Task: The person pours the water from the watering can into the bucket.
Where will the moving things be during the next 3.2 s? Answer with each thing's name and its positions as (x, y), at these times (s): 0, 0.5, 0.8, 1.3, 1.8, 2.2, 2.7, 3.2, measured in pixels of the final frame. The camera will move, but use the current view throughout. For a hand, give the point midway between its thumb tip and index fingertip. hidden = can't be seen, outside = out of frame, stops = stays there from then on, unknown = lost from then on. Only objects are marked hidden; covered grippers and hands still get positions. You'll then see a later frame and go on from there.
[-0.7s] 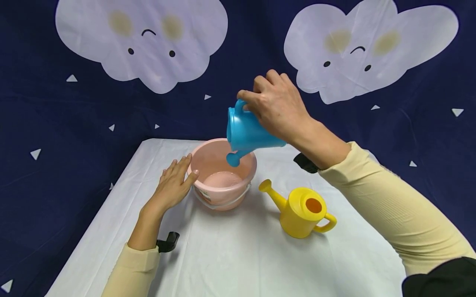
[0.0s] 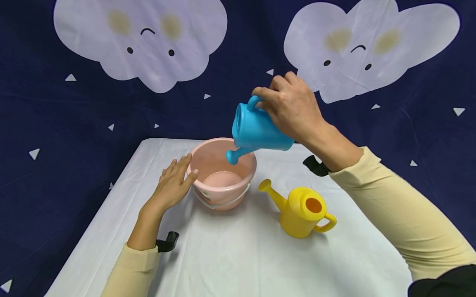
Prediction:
blue watering can: (260, 130) (267, 128) (270, 126) (280, 126) (290, 129) (295, 132) (298, 134) (299, 134)
right hand: (256, 98) (267, 96) (275, 95) (290, 95) (306, 101) (314, 105) (321, 109) (324, 112)

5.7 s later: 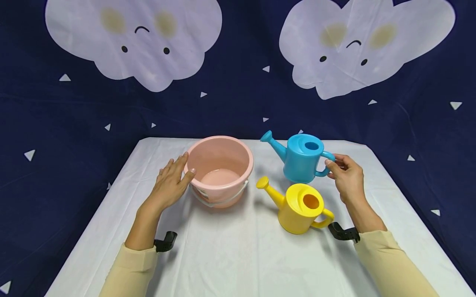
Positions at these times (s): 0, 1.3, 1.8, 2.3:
blue watering can: (303, 158) (300, 166) (300, 169) (301, 170)
right hand: (330, 157) (323, 172) (325, 176) (324, 177)

